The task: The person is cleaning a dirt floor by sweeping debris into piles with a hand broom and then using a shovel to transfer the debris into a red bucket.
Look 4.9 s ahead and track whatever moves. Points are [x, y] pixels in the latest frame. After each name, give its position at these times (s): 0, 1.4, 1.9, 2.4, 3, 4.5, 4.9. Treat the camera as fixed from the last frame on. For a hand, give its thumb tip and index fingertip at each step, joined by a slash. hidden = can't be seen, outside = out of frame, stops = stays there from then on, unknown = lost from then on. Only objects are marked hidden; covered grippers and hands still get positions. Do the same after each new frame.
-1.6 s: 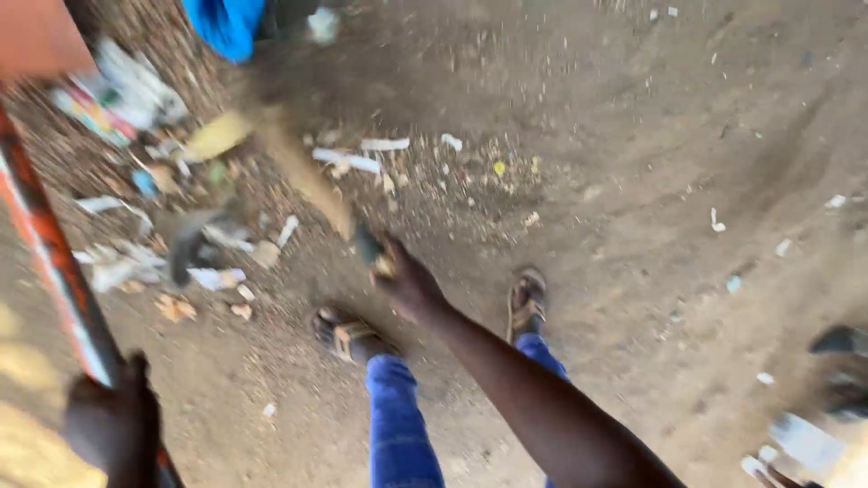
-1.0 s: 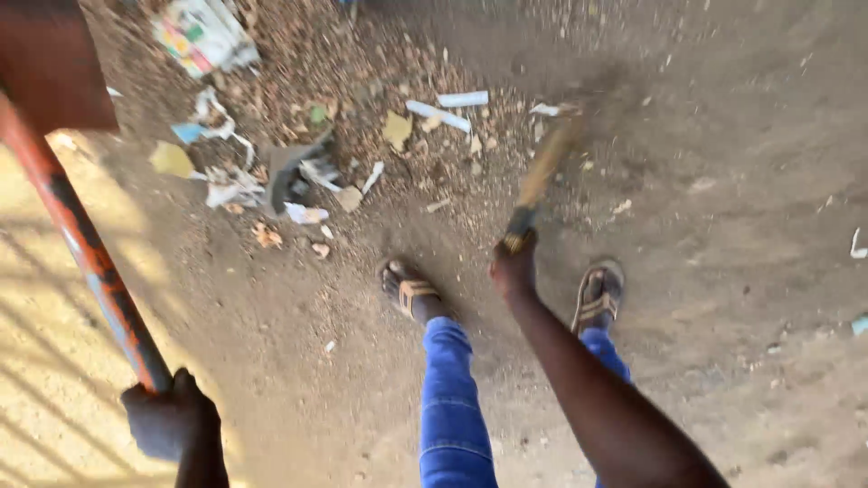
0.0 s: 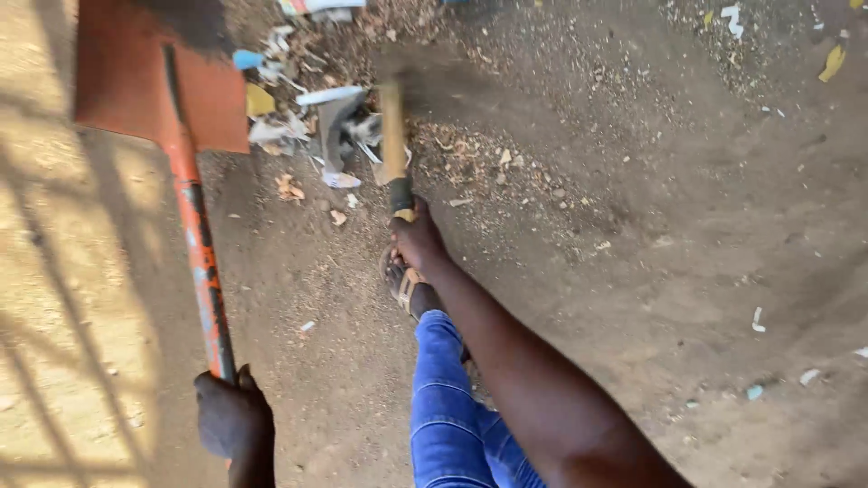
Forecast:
straw hand broom: [395, 149] [398, 173] [302, 124] [223, 84] [366, 87] [228, 40] outside
orange shovel: [193, 210] [147, 203] [151, 195] [144, 163] [91, 17] [15, 148] [33, 153]
gray angular scrap: [336, 127] [336, 127] [200, 119] [190, 71] hidden hidden hidden
left hand: [241, 363]/[216, 383] [101, 371]/[87, 376] [110, 362]/[98, 372] [106, 332]/[97, 350] [3, 166]/outside [57, 297]/[49, 312] [63, 291]/[58, 306]
right hand: [389, 208]/[396, 196] [345, 235]/[386, 223] [299, 220]/[322, 183] [227, 204]/[263, 160] [333, 210]/[375, 170] [249, 133]/[271, 87] [261, 28]/outside

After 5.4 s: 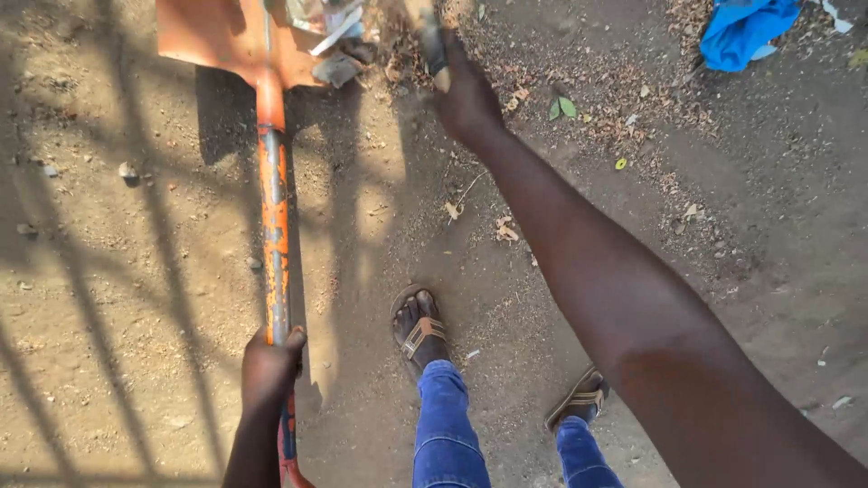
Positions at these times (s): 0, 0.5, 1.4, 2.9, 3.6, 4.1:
straw hand broom: [427, 34] [450, 78] [421, 77] [532, 41] [559, 71] [614, 104]
orange shovel: [273, 176] [271, 174] [286, 156] [164, 109] [273, 63] [414, 87]
left hand: [296, 328]/[290, 342] [298, 325]/[293, 339] [301, 356]/[293, 364] [227, 306]/[219, 328] [298, 261]/[285, 303] [438, 247]/[415, 282]
right hand: [445, 90]/[460, 19] [414, 177]/[452, 141] [422, 231]/[454, 175] [492, 149]/[516, 125] [566, 164]/[573, 138] [624, 194]/[635, 165]

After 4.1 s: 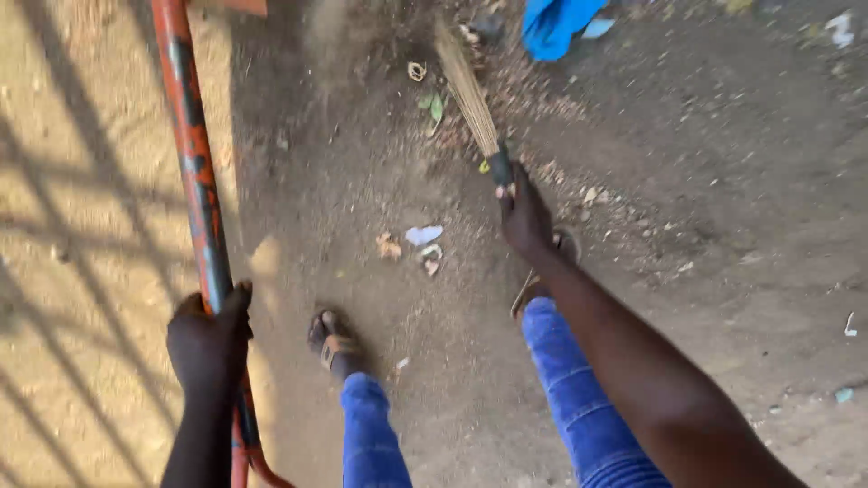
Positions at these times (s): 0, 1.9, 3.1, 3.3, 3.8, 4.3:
straw hand broom: [475, 111] [565, 142] [551, 142] [591, 246] [640, 240] [708, 222]
orange shovel: [195, 163] outside [302, 52] [285, 69] [329, 56] outside
left hand: [250, 282]/[242, 312] [316, 192]/[291, 242] [287, 199]/[242, 225] [278, 217]/[246, 236] [315, 225]/[292, 253] [361, 148]/[334, 173]
right hand: [506, 194]/[516, 163] [607, 221]/[612, 189] [548, 228]/[549, 221] [552, 258]/[551, 257] [576, 240]/[576, 246] [693, 287]/[689, 275]

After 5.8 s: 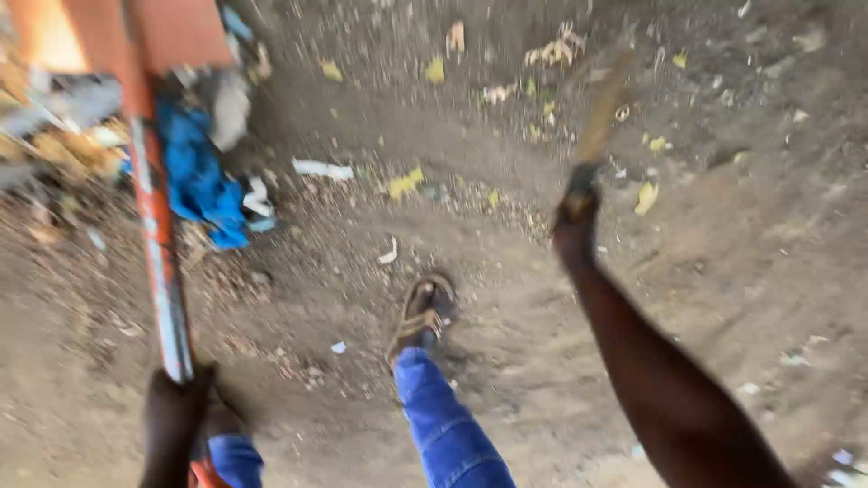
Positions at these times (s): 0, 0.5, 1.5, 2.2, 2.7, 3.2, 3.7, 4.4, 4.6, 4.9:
straw hand broom: [597, 136] [466, 138] [295, 236] [325, 205] [240, 157] [247, 153] [362, 1] [157, 49] outside [71, 20]
orange shovel: [152, 197] [171, 185] [105, 237] outside outside outside outside outside outside outside
blue cloth: [201, 174] [201, 174] [162, 197] [51, 180] stops
left hand: [218, 367]/[200, 384] [234, 353]/[217, 369] [147, 366]/[141, 367] outside [2, 452]/[8, 478] outside/[26, 468] [91, 452]/[49, 448] [29, 427]/[83, 447] [5, 431]/[68, 448] [45, 421]/[65, 458]
right hand: [559, 210]/[577, 195] [503, 228]/[498, 213] [335, 316]/[356, 276] [377, 272]/[390, 243] [302, 239]/[312, 194] [321, 256]/[329, 213] [386, 129]/[392, 113] [260, 99]/[247, 44] outside [161, 66]/[145, 25]

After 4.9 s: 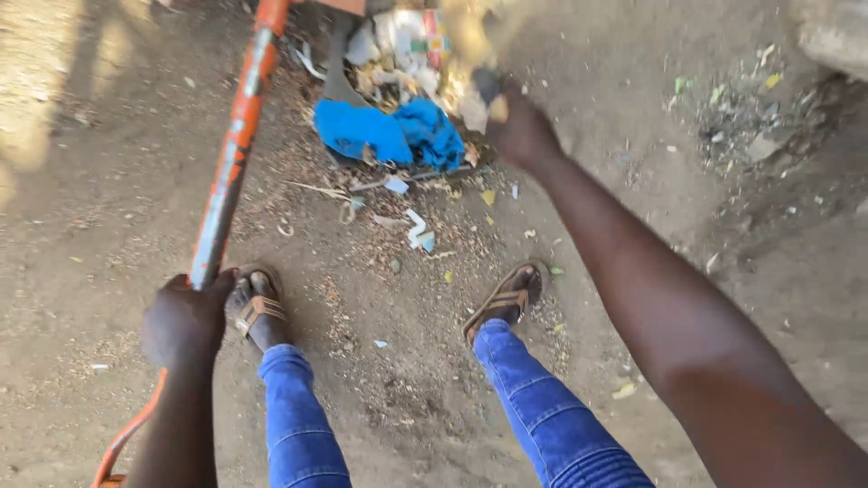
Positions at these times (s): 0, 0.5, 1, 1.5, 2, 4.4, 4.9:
straw hand broom: [475, 57] [498, 20] [518, 107] outside [299, 62] outside outside
orange shovel: [241, 122] [145, 170] outside outside outside hidden [233, 299]
left hand: [237, 271]/[211, 301] [138, 320]/[124, 357] outside outside outside unknown
right hand: [496, 123]/[505, 91] [515, 96]/[525, 52] [501, 229]/[532, 206] outside [183, 74]/[202, 96] outside outside

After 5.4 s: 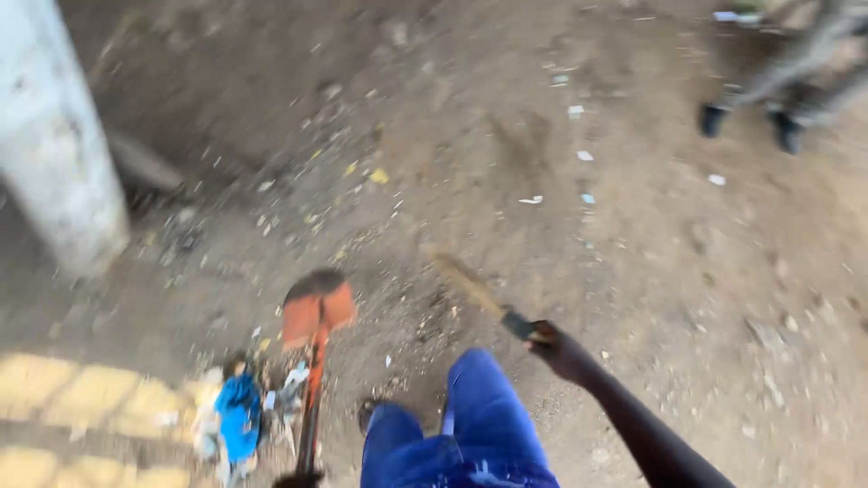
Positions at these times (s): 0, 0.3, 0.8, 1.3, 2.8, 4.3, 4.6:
straw hand broom: [486, 298] [462, 228] [405, 171] [378, 181] [313, 277] [361, 281] [321, 288]
orange shovel: [315, 373] [316, 315] [311, 277] [303, 299] [291, 368] [304, 399] [282, 405]
left hand: [326, 464]/[321, 483] [345, 387]/[341, 407] [336, 297]/[332, 307] [348, 328]/[349, 339] [357, 382]/[364, 394] [356, 405]/[365, 417] [349, 424]/[361, 433]
right hand: [522, 343]/[524, 331] [489, 245]/[494, 248] [417, 190]/[422, 192] [395, 200]/[394, 194] [351, 284]/[341, 275] [392, 309]/[392, 302] [361, 309]/[365, 305]

